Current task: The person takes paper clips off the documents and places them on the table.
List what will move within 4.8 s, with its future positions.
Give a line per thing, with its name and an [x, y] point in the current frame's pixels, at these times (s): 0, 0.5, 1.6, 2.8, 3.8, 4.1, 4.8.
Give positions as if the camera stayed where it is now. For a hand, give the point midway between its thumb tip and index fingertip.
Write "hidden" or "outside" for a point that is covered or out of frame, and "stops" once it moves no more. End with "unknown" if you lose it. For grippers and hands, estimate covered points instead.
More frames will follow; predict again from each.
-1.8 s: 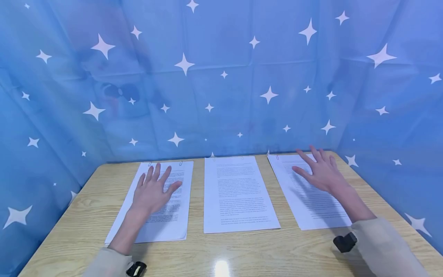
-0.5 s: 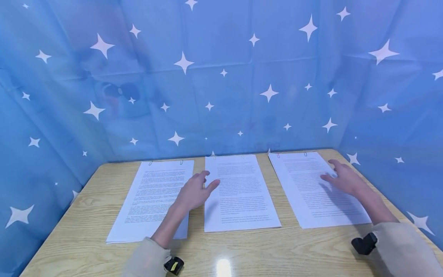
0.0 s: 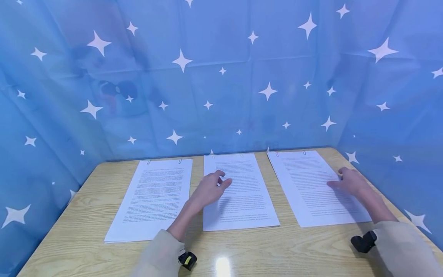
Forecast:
stack of printed white pages: [315, 187] [315, 187] [316, 182] [304, 175] [268, 177] [251, 180] [229, 182]
green paper clip: [305, 152] [305, 152] [309, 148] [299, 133] [268, 124] [258, 126] [243, 127]
pink paper clip: [278, 155] [278, 155] [281, 155] [267, 140] [233, 131] [222, 129] [203, 131]
left hand: [234, 178] [250, 182] [285, 191] [281, 175] [241, 174] [226, 175] [205, 185]
right hand: [342, 179] [343, 183] [352, 171] [340, 163] [302, 164] [288, 170] [269, 178]

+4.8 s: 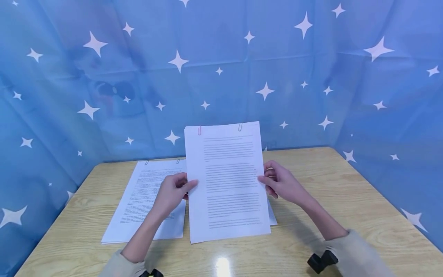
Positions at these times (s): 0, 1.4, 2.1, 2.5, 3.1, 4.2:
stack of printed white pages: [226, 182] [225, 198] [225, 204] [225, 204] [220, 198] [220, 198]
green paper clip: [240, 127] [260, 154] [263, 160] [266, 158] [276, 151] [281, 175]
pink paper clip: [200, 131] [211, 148] [216, 152] [215, 152] [205, 143] [205, 142]
right hand: [266, 177] [273, 154] [273, 158] [277, 155] [286, 149] [287, 172]

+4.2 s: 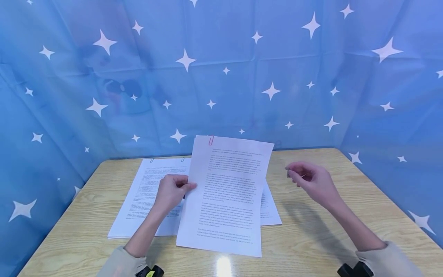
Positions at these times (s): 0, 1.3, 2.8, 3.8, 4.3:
green paper clip: [288, 174] hidden [283, 215] stops
pink paper clip: [211, 141] [211, 141] [213, 142] [217, 145] [219, 146]
right hand: [293, 172] [290, 209] [282, 173] [254, 153] [238, 147]

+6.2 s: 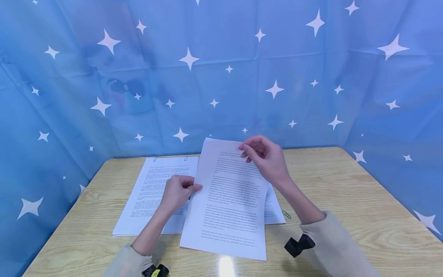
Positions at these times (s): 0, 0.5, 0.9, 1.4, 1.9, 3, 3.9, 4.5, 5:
pink paper clip: [238, 148] [257, 155] [270, 164] [283, 180] [288, 195] hidden [291, 211] stops
right hand: [249, 147] [266, 155] [277, 162] [288, 178] [294, 194] [296, 208] [291, 194] [278, 175] [269, 183]

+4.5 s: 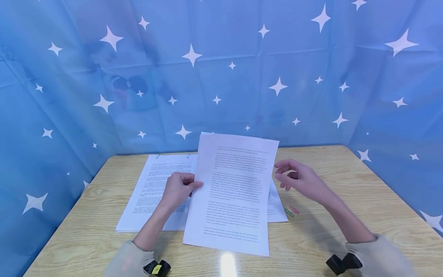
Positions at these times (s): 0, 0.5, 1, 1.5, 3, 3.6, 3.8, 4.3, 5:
stack of printed white pages: [231, 193] [231, 188] [237, 181] [253, 178] [323, 179] [325, 184] [324, 184] [328, 184] [330, 183]
left hand: [207, 184] [206, 183] [211, 181] [229, 179] [296, 180] [299, 184] [298, 184] [303, 181] [293, 185]
right hand: [281, 173] [272, 181] [278, 177] [295, 167] [353, 158] [353, 166] [354, 166] [358, 169] [361, 171]

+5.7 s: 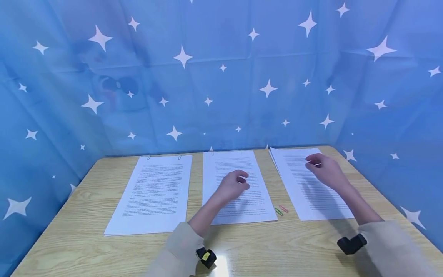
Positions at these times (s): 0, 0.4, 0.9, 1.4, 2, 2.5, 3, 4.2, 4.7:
left hand: [254, 181] [227, 178] [206, 178] [208, 185] [210, 184] [212, 185] [209, 183] [211, 170] [210, 170]
right hand: [312, 162] [291, 166] [273, 172] [268, 176] [266, 175] [265, 179] [269, 172] [265, 170] [267, 166]

